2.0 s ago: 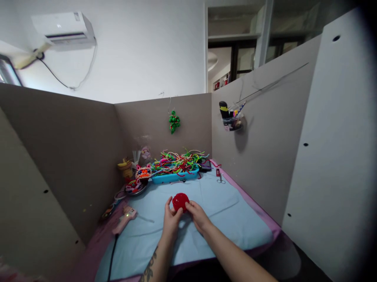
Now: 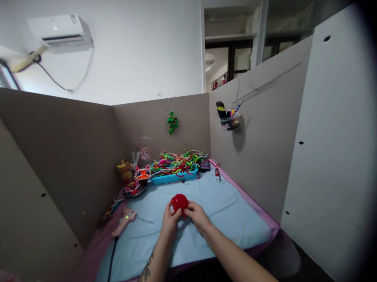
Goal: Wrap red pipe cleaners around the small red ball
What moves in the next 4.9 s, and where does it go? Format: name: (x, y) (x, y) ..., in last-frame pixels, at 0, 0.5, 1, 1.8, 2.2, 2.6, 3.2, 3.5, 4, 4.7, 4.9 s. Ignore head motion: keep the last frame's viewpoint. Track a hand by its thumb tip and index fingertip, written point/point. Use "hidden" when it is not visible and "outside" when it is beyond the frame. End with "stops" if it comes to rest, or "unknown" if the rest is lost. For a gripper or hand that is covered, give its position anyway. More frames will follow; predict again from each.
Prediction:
red pipe cleaner ball: (180, 204) (175, 202) (178, 204) (185, 211) (186, 212) (185, 211) (186, 211) (187, 211) (187, 214) stops
left hand: (182, 209)/(175, 199) (178, 205)/(176, 200) (179, 206)/(179, 202) (182, 209)/(187, 207) (182, 209)/(187, 207) (184, 210)/(186, 211) (187, 212)/(185, 212) (180, 207)/(183, 210) (180, 207)/(183, 212) (182, 211)/(186, 210) (182, 211)/(186, 210)
right hand: (182, 209)/(182, 211) (182, 210)/(186, 207) (188, 204)/(188, 208) (187, 202)/(184, 197) (187, 203)/(185, 199) (185, 207)/(182, 200) (185, 205)/(183, 199) (187, 207)/(184, 200) (186, 212)/(181, 203) stops

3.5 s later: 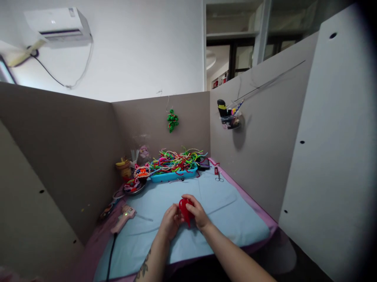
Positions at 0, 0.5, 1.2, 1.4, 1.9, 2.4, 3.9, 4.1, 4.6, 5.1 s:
red pipe cleaner ball: (186, 209) (186, 212) (186, 213) (186, 212) (186, 213) (186, 212) (186, 211) (186, 208) (175, 201) (185, 211)
left hand: (179, 204)/(182, 208) (179, 205)/(182, 209) (181, 209)/(185, 208) (181, 208)/(185, 208) (183, 209)/(185, 209) (182, 209)/(185, 208) (182, 206)/(186, 209) (183, 207)/(187, 207) (172, 202)/(174, 200) (181, 207)/(183, 204)

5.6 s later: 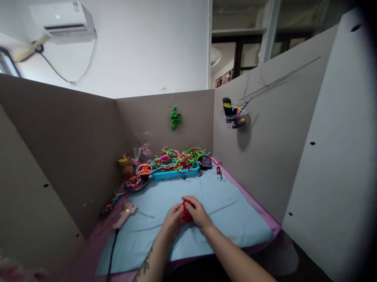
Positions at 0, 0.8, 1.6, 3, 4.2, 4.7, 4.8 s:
red pipe cleaner ball: (187, 211) (178, 203) (177, 199) (181, 200) (187, 210) stops
left hand: (185, 205)/(188, 207) (175, 201)/(177, 199) (173, 201)/(176, 196) (179, 203)/(181, 197) (182, 205)/(184, 199) (184, 207)/(187, 200) (185, 208)/(187, 200)
right hand: (185, 202)/(182, 199) (180, 213)/(180, 210) (185, 207)/(182, 209) (188, 203)/(186, 203) (188, 202)/(186, 196) stops

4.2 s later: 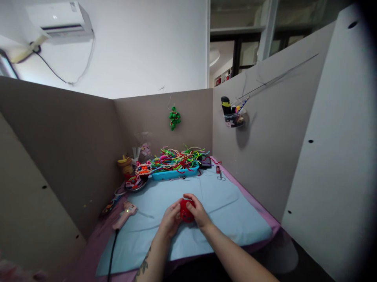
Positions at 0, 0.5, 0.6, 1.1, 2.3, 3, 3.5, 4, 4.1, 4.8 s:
left hand: (181, 204)/(184, 198) (184, 206)/(187, 199) (184, 207)/(187, 199) (183, 207)/(186, 200) (182, 206)/(182, 197) (188, 210)/(189, 212) (188, 209)/(187, 212) (186, 207)/(185, 212) (185, 207)/(185, 211) (182, 205)/(186, 201)

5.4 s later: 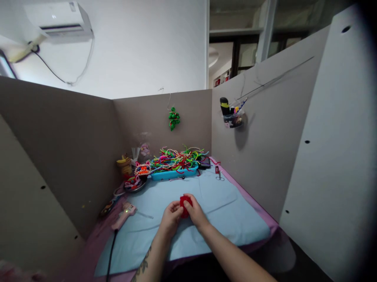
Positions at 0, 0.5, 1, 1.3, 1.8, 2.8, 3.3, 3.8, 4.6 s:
red pipe cleaner ball: (186, 206) (188, 205) (187, 206) (186, 211) (176, 199) (178, 199) (177, 200) (173, 198) (178, 198)
left hand: (184, 208)/(183, 203) (186, 209)/(187, 201) (185, 207)/(185, 204) (184, 207)/(187, 207) (173, 201)/(175, 198) (178, 203)/(179, 198) (177, 203)/(178, 198) (173, 201)/(171, 197) (180, 204)/(180, 199)
right hand: (185, 201)/(184, 196) (189, 197)/(187, 195) (189, 197)/(186, 196) (186, 199)/(182, 198) (186, 204)/(185, 201) (187, 204)/(185, 204) (182, 209)/(179, 210) (179, 213)/(172, 206) (187, 202)/(187, 203)

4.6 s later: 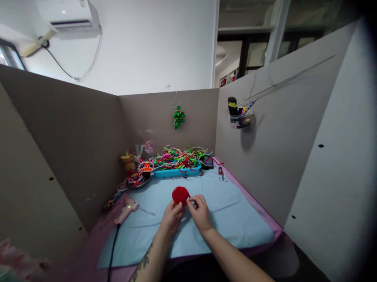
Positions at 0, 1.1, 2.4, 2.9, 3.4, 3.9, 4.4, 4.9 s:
right hand: (190, 200)/(189, 202) (189, 203)/(184, 199) (187, 200)/(186, 198) (187, 202)/(185, 199) (187, 204)/(184, 204) (186, 207)/(185, 208) (188, 205)/(188, 206) (191, 200)/(192, 192)

